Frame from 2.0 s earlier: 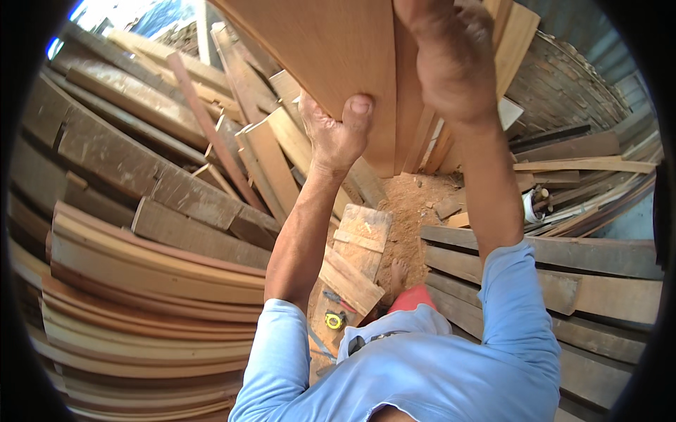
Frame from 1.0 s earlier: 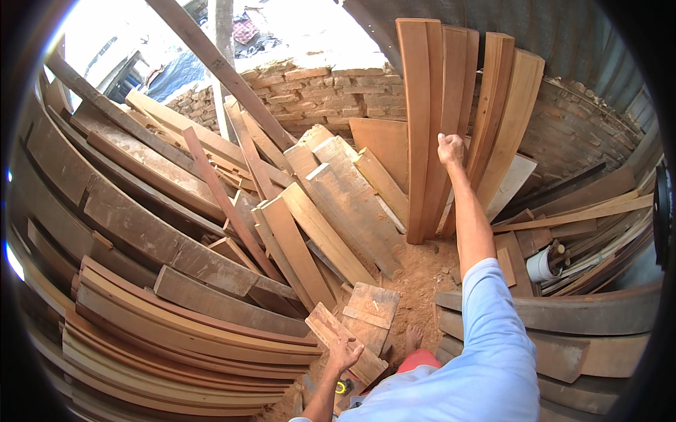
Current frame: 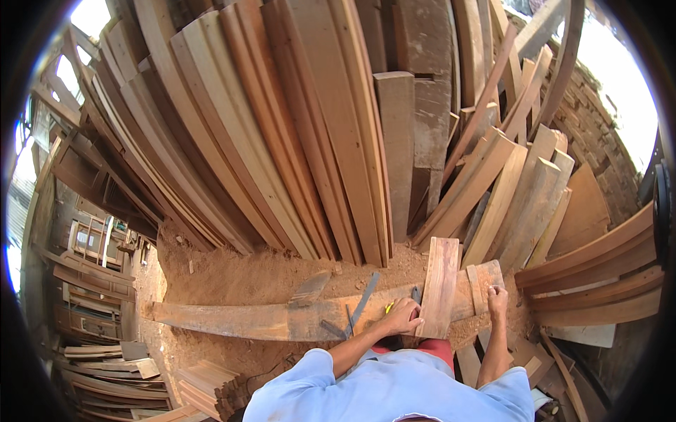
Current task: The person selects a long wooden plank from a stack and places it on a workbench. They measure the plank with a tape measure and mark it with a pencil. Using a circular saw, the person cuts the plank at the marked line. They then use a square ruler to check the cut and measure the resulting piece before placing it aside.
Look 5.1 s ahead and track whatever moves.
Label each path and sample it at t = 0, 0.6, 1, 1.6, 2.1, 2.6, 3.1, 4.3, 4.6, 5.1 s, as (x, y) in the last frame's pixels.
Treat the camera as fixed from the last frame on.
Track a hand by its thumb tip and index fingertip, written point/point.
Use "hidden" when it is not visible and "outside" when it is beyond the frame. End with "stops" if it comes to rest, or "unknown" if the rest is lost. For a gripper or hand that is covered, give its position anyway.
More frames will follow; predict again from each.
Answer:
long pale wooden plank: (241, 137) (241, 137) (241, 137) (241, 137) (240, 160) (207, 168) (183, 200) (159, 269) (173, 295) (189, 311)
left hand: (420, 322)/(417, 311) (337, 314)/(331, 306) (293, 253)/(280, 243) (274, 151)/(251, 139) (268, 150)/(251, 143) (238, 172)/(227, 160) (216, 210)/(204, 197) (205, 270)/(197, 263) (211, 293)/(206, 285) (203, 303)/(202, 292)
right hand: (490, 288)/(490, 289) (368, 254)/(373, 252) (364, 281)/(370, 281) (396, 322)/(406, 317) (387, 327)/(395, 322) (392, 322)/(403, 319) (397, 325)/(406, 321) (341, 353)/(349, 350) (273, 292)/(279, 275) (262, 279)/(261, 271)

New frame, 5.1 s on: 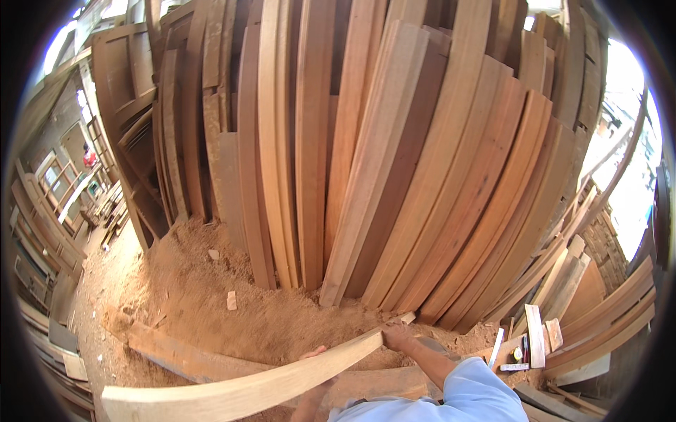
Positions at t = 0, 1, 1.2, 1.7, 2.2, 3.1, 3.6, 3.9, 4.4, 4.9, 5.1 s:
long pale wooden plank: (290, 380) (295, 386) (285, 384) (289, 384) (283, 374) (258, 407) (248, 421) outside (270, 392) (281, 389) (280, 388)
left hand: (327, 368)/(317, 351) (260, 385)/(269, 377) (248, 383)/(257, 376) (253, 379)/(261, 377) (265, 378)/(271, 371) (246, 407)/(244, 386) (216, 416)/(218, 392) (209, 421)/(215, 399) (236, 394)/(241, 375) (301, 389)/(307, 387) (311, 391)/(322, 396)
right hand: (386, 340)/(381, 330) (408, 346)/(410, 332) (459, 316)/(462, 310) (441, 347)/(439, 355) (385, 348)/(380, 349) (374, 416)/(347, 387) outside/(312, 413) outside/(297, 418) (363, 400)/(347, 376) (378, 383)/(374, 384) (381, 385)/(379, 385)

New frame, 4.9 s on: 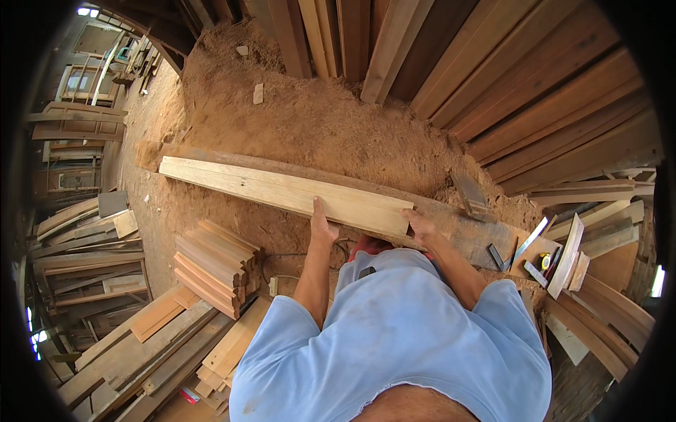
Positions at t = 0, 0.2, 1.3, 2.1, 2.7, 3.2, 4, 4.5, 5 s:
long pale wooden plank: (290, 194) (292, 192) (306, 193) (301, 182) (319, 180) (316, 181) (301, 191) (288, 189) (277, 198)
short weathered gray board: (470, 194) (470, 194) (465, 196) (470, 194) (461, 192) (470, 197) (475, 230) (483, 228) (483, 228)
left hand: (314, 196)/(324, 195) (326, 201)/(338, 209) (344, 215)/(359, 185) (345, 208)/(363, 175) (337, 202)/(360, 179) (328, 202)/(352, 179) (346, 221)/(362, 185) (332, 228)/(309, 220) (286, 197)/(289, 206)
right hand: (400, 210)/(396, 209) (404, 213)/(402, 212) (472, 198)/(475, 212) (451, 241)/(464, 240) (438, 240)/(454, 234) (450, 245)/(460, 242) (453, 235)/(459, 233) (411, 215)/(422, 198) (410, 244)/(416, 229)

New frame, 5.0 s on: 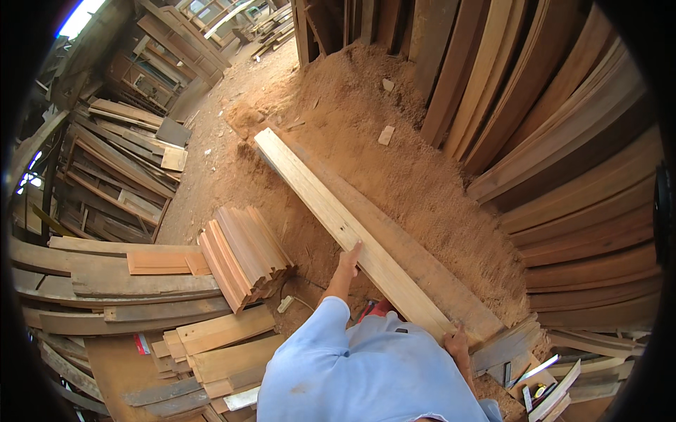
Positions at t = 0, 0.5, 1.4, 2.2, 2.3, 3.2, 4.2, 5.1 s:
long pale wooden plank: (354, 237) (355, 226) (387, 101) (495, 301) (475, 306) (430, 280) stops
left hand: (362, 241)/(356, 248) (364, 225)/(349, 227) (417, 175)/(390, 137) (430, 246)/(442, 230) (420, 253)/(423, 239) (397, 272)/(432, 253) (409, 275)/(432, 263) (422, 271)/(422, 252)
right hand: (446, 334)/(456, 324) (461, 321)/(463, 323) (522, 250)/(528, 233) (534, 368)/(534, 340) (513, 364)/(511, 340) (470, 327)/(458, 325) (473, 326)/(469, 331) (473, 328)/(492, 334)

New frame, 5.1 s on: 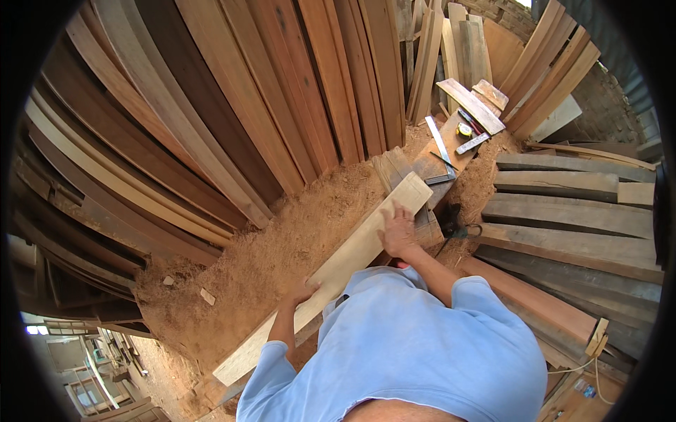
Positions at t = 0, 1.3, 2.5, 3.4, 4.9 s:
long pale wooden plank: (333, 276) (339, 282) (328, 281) (329, 282) (329, 294)
short weathered gray board: (407, 192) (396, 194) (387, 188) stops
left hand: (323, 285)/(310, 280) (353, 290)/(355, 258) (326, 288)/(308, 277) (344, 283)/(325, 249) (363, 277)/(352, 241)
right hand: (378, 233)/(385, 210) (428, 239)/(432, 238) (416, 183)/(425, 184) (434, 223)/(437, 224) (454, 141)/(453, 128)

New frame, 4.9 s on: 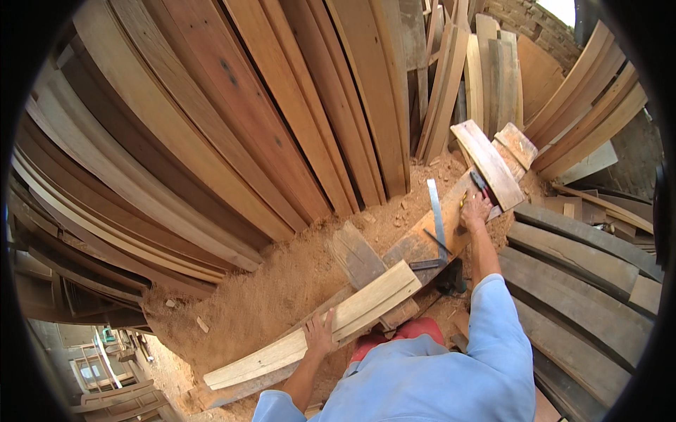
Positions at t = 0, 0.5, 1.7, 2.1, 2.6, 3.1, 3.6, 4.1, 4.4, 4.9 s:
long pale wooden plank: (317, 332) (327, 313) (318, 319) stops
yellow tape measure: (466, 200) (448, 234) (346, 347) (281, 353) (328, 326) (429, 259) (426, 258) (412, 321) (415, 298) (464, 200)
left hand: (337, 342)/(330, 309) (372, 330)/(374, 311) (258, 373)/(258, 371) (272, 356)/(274, 351) (292, 344)/(295, 344) (330, 339)/(306, 336) unknown
right hand: (466, 208)/(468, 191) (450, 234)/(445, 223) (354, 348)/(348, 338) (282, 362)/(282, 351) (333, 331)/(327, 320) (434, 264)/(420, 253) (431, 263)/(417, 252) (417, 329)/(407, 319) (419, 304)/(411, 295) (460, 200)/(468, 188)

